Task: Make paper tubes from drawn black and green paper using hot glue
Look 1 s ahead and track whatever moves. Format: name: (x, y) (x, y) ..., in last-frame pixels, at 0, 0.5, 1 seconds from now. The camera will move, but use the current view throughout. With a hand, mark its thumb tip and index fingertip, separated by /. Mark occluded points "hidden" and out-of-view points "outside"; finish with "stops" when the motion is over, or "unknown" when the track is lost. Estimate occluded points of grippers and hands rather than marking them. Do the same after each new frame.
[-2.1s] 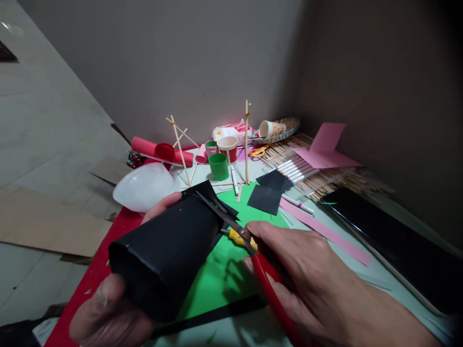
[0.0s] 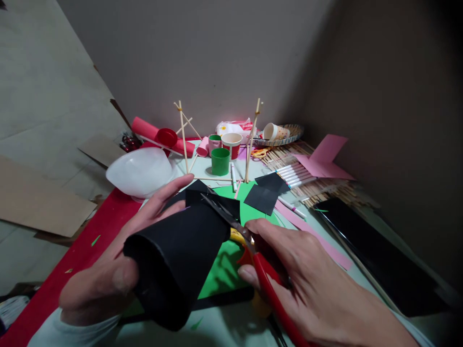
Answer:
black paper tube with purple drawing: (175, 257) (175, 260) (164, 261)
right hand: (240, 263)/(247, 258) (249, 259)/(260, 270) (236, 261)/(259, 265)

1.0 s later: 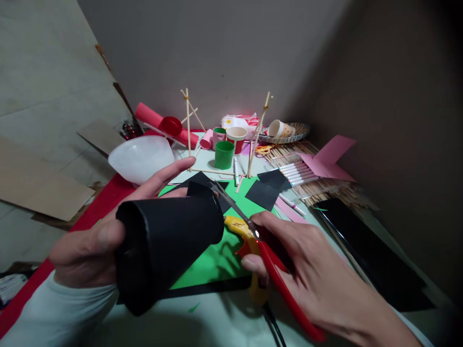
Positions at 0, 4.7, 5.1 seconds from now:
black paper tube with purple drawing: (168, 246) (183, 230) (174, 231)
black paper offcut with curved edge: (216, 195) (221, 207) (218, 206)
left hand: (132, 215)/(178, 162) (162, 215)/(189, 175) (162, 217)/(183, 170)

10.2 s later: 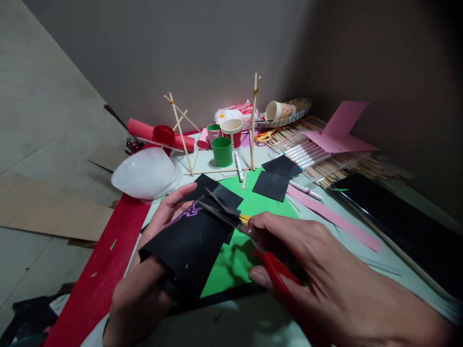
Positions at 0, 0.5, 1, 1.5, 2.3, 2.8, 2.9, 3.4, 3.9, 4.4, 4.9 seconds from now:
black paper tube with purple drawing: (187, 246) (184, 248) (188, 246) (192, 245) (193, 254) (199, 254) (199, 254) (190, 251) (184, 261) (191, 274) (194, 273)
red-handled scissors: (259, 243) (268, 234) (261, 241) (262, 241) (265, 240) (264, 242) (264, 242) (267, 245) (275, 237) (264, 246) (262, 246)
right hand: (249, 262)/(257, 259) (249, 250)/(258, 241) (244, 254)/(254, 249) (257, 248)/(262, 255) (246, 265)/(268, 252) (247, 258)/(263, 254) (249, 255)/(265, 254) (262, 251)/(264, 256) (247, 260)/(279, 251) (247, 282)/(279, 263) (249, 264)/(277, 265)

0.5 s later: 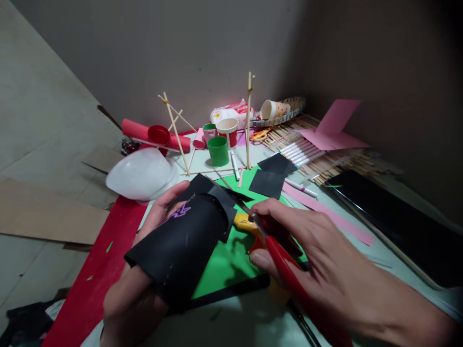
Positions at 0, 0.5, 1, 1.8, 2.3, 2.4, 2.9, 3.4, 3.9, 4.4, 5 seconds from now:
black paper tube with purple drawing: (179, 248) (183, 246) (187, 244) (189, 253) (195, 252) (194, 253) (186, 249) (182, 259) (189, 271) (192, 269) (194, 271)
red-handled scissors: (263, 231) (256, 239) (258, 239) (260, 238) (259, 239) (259, 240) (262, 243) (270, 235) (260, 243) (258, 243) (264, 247)
right hand: (245, 248)/(253, 238) (240, 252)/(250, 246) (253, 246)/(258, 252) (242, 263)/(263, 249) (243, 256)/(259, 251) (244, 253)/(261, 252) (257, 249)/(260, 253) (242, 258)/(275, 248) (243, 280)/(274, 260) (245, 262)/(272, 262) (266, 256)/(271, 261)

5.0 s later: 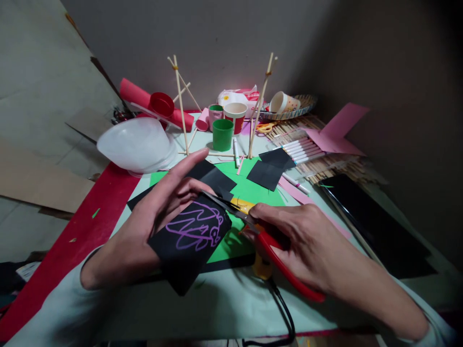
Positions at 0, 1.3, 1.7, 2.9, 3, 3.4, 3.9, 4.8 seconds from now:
black paper tube with purple drawing: (192, 239) (190, 187) (177, 205) (145, 227) (140, 231) (140, 231) (140, 231) (160, 202)
red-handled scissors: (257, 229) (276, 191) (287, 194) (249, 308) (232, 342) outside hidden (292, 185)
left hand: (200, 212)/(206, 154) (190, 187)/(190, 190) (176, 194)/(180, 191) (120, 256)/(142, 204) (112, 324)/(163, 216) outside/(176, 305) unknown
right hand: (257, 237)/(261, 242) (265, 191)/(262, 205) (268, 192)/(270, 205) (283, 310)/(214, 329) unknown

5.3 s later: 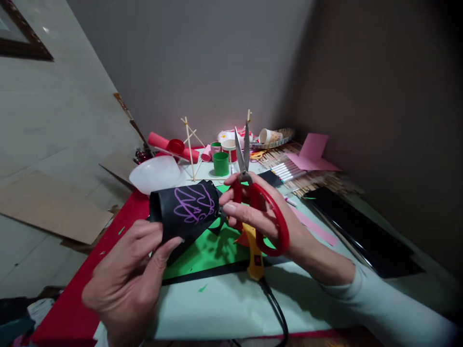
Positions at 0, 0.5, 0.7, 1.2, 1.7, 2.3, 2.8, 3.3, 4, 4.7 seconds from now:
black paper tube with purple drawing: (184, 212) (209, 212) (205, 214) (199, 225) (198, 239) (174, 234) (173, 242) (176, 240) (180, 242) (176, 242)
red-handled scissors: (247, 187) (263, 184) (259, 188) (250, 198) (243, 200) (237, 217) (229, 228) (229, 227) (234, 229) (235, 230)
left hand: (175, 245)/(176, 237) (189, 244)/(204, 240) (188, 242)/(205, 245) (187, 244)/(183, 250) (189, 227)/(195, 197) (177, 225)/(174, 199) (183, 213)/(173, 200) (184, 208)/(179, 192) (180, 216)/(177, 201) (172, 220)/(173, 200)
right hand: (220, 205)/(230, 188) (236, 198)/(242, 181) (234, 204)/(239, 186) (230, 214)/(229, 199) (221, 217)/(224, 200) (223, 224)/(230, 217) (218, 240)/(222, 228) (219, 237)/(224, 229) (238, 236)/(237, 239) (243, 238)/(243, 242)

